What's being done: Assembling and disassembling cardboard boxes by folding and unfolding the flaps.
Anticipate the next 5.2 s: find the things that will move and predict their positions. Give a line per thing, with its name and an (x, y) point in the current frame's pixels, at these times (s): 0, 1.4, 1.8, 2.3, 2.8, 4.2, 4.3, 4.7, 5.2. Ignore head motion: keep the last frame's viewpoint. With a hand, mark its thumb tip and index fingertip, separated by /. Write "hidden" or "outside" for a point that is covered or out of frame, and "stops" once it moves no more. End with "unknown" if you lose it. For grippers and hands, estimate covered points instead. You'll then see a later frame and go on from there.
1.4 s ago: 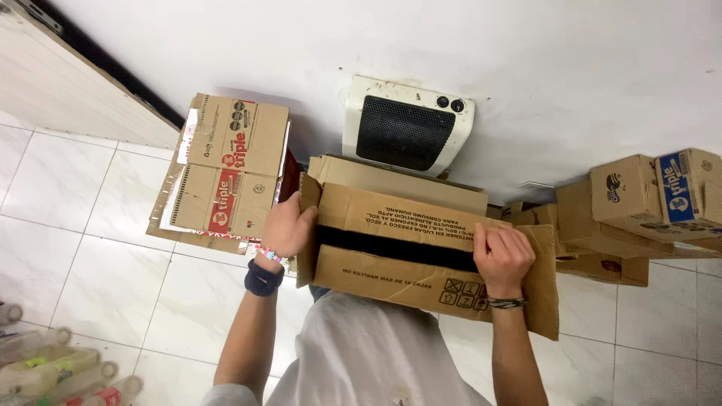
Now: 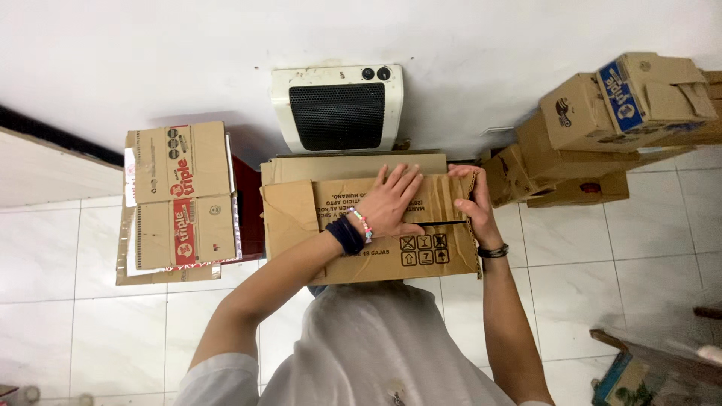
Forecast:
brown cardboard box with black print: (370, 229) (364, 230) (370, 232) (368, 226) (366, 214) (342, 248) (339, 249) (332, 250) (329, 251)
left hand: (424, 240)/(422, 177) (431, 237)/(433, 200) (295, 184)/(299, 148) (302, 209)/(289, 179) (299, 212)/(279, 193) (411, 309)/(404, 325) (407, 313)/(384, 322) (377, 246)/(379, 208) (404, 248)/(404, 204)
right hand: (454, 197)/(457, 174) (438, 223)/(441, 197) (443, 225)/(444, 203) (515, 251)/(494, 231) (441, 220)/(463, 197) (383, 236)/(363, 197) (369, 221)/(370, 187) (394, 211)/(407, 200) (426, 211)/(439, 215)

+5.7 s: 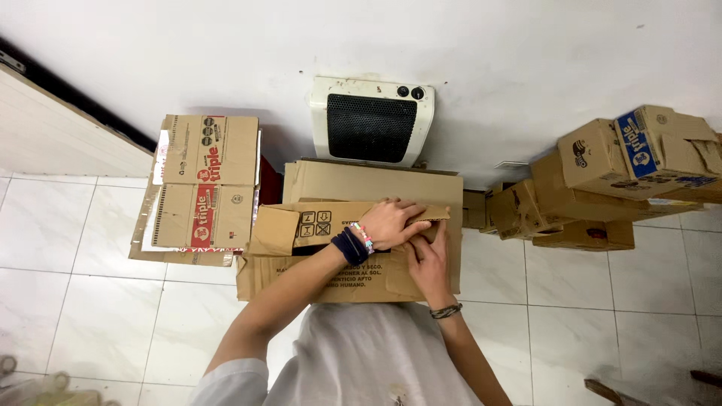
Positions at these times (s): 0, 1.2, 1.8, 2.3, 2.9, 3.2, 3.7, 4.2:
brown cardboard box with black print: (347, 250) (348, 246) (344, 249) (344, 249) (358, 247) (367, 212) (384, 183) (380, 213)
left hand: (428, 226)/(425, 211) (316, 248)/(314, 213) (322, 246)/(315, 216) (277, 229)/(268, 220) (263, 218)/(264, 214) (225, 205)/(235, 182) (269, 207)/(277, 193) (275, 219)/(283, 220)
right hand: (405, 240)/(405, 226) (411, 220)/(434, 198) (411, 216)/(417, 198) (414, 220)/(433, 202) (450, 231)/(441, 225) (470, 239)/(487, 200) (479, 207)/(473, 203) (480, 226)/(465, 213)

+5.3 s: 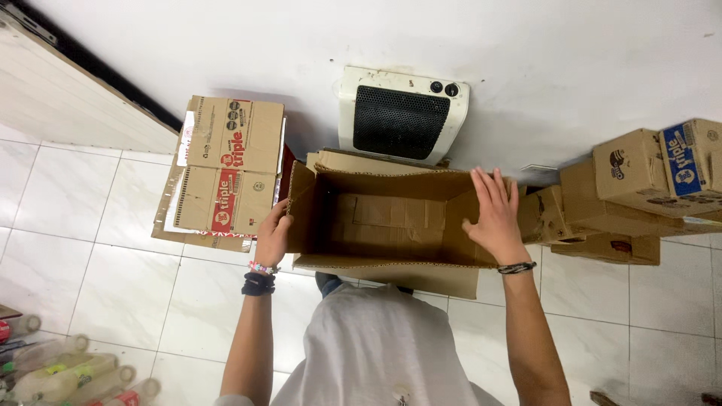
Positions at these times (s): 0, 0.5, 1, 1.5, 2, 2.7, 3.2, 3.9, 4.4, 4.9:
brown cardboard box with black print: (395, 217) (395, 218) (392, 223) (397, 225) (395, 224) (390, 222) (395, 225) (370, 214) (359, 215) (372, 229)
left hand: (289, 218)/(293, 199) (292, 212)/(294, 193) (349, 224)/(349, 192) (415, 231)/(415, 185) (418, 192)/(407, 184) (422, 216)/(420, 191) (382, 180)/(388, 168) (338, 245)/(299, 231) (386, 260)/(384, 296) (432, 268)/(445, 289)
right hand: (466, 221)/(472, 170) (447, 289)/(444, 224) (416, 250)/(411, 225) (450, 219)/(457, 186) (473, 215)/(476, 213) (463, 227)/(474, 224) (428, 282)/(430, 230) (423, 220)/(457, 205) (390, 244)/(422, 213) (418, 232)/(420, 193)

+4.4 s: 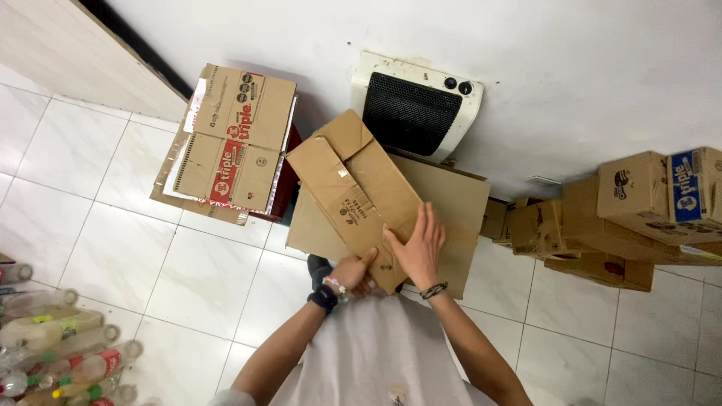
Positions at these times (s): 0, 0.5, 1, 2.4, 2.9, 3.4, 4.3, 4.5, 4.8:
brown cardboard box with black print: (359, 198) (370, 215) (373, 228) (377, 227) (377, 230) (383, 218) (513, 295) (560, 335) (604, 354)
left hand: (379, 248)/(373, 282) (424, 262)/(434, 285) (409, 226)/(406, 208) (432, 221)/(441, 214) (282, 193)/(279, 183) (297, 205)/(302, 203) (433, 228)/(436, 228) (470, 259)/(471, 259) (511, 270)/(513, 272)
right hand: (385, 230)/(421, 204) (415, 224)/(422, 185) (426, 225)/(436, 191) (443, 207)/(458, 194) (485, 217)/(476, 211) (452, 239)/(442, 238) (590, 350)/(563, 331) (647, 402)/(619, 380) outside

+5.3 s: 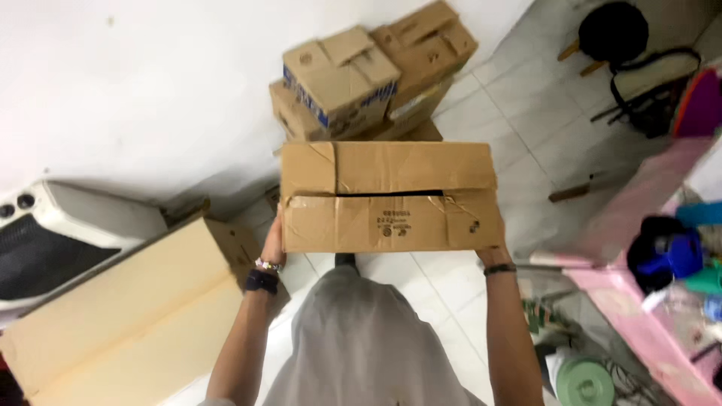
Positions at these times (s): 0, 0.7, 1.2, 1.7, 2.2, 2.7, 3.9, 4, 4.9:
brown cardboard box with black print: (389, 196) (454, 60) (423, 14) (405, 33) (408, 30) (410, 35) (410, 35) (410, 35) hidden
left hand: (281, 200)/(297, 200) (395, 70)/(404, 88) (392, 4)/(388, 30) (402, 17)/(370, 22) (413, 6)/(375, 7) (402, 42)/(368, 45) (328, 325)/(324, 327) (317, 330)/(313, 333) outside
right hand: (503, 194)/(486, 194) outside outside outside outside outside (349, 227)/(323, 197) (335, 245)/(309, 215) (131, 350)/(130, 315)

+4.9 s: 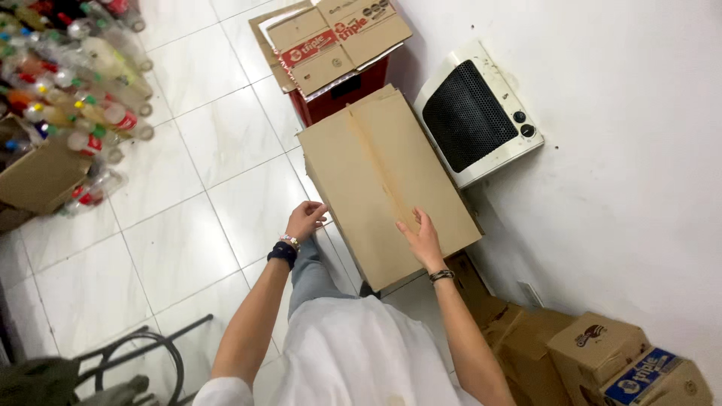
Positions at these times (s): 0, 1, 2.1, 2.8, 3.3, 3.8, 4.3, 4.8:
flattened cardboard box with red 'triple' label: (336, 36) (342, 37) (347, 104) (384, 165) (363, 161) (366, 168) (379, 165) (379, 158)
left hand: (330, 204)/(323, 205) (323, 88)/(297, 92) (279, 70)/(290, 68) (349, 107)/(340, 122) (356, 155)/(359, 140) (358, 152)/(360, 138) (381, 158)/(377, 123) (379, 166)/(376, 134)
right hand: (397, 220)/(416, 208) (345, 180)/(363, 193) (399, 150)/(455, 160) (410, 225)/(423, 224) (349, 191)/(372, 189) (357, 188)/(369, 192) (400, 198)/(401, 194) (388, 181)/(389, 178)

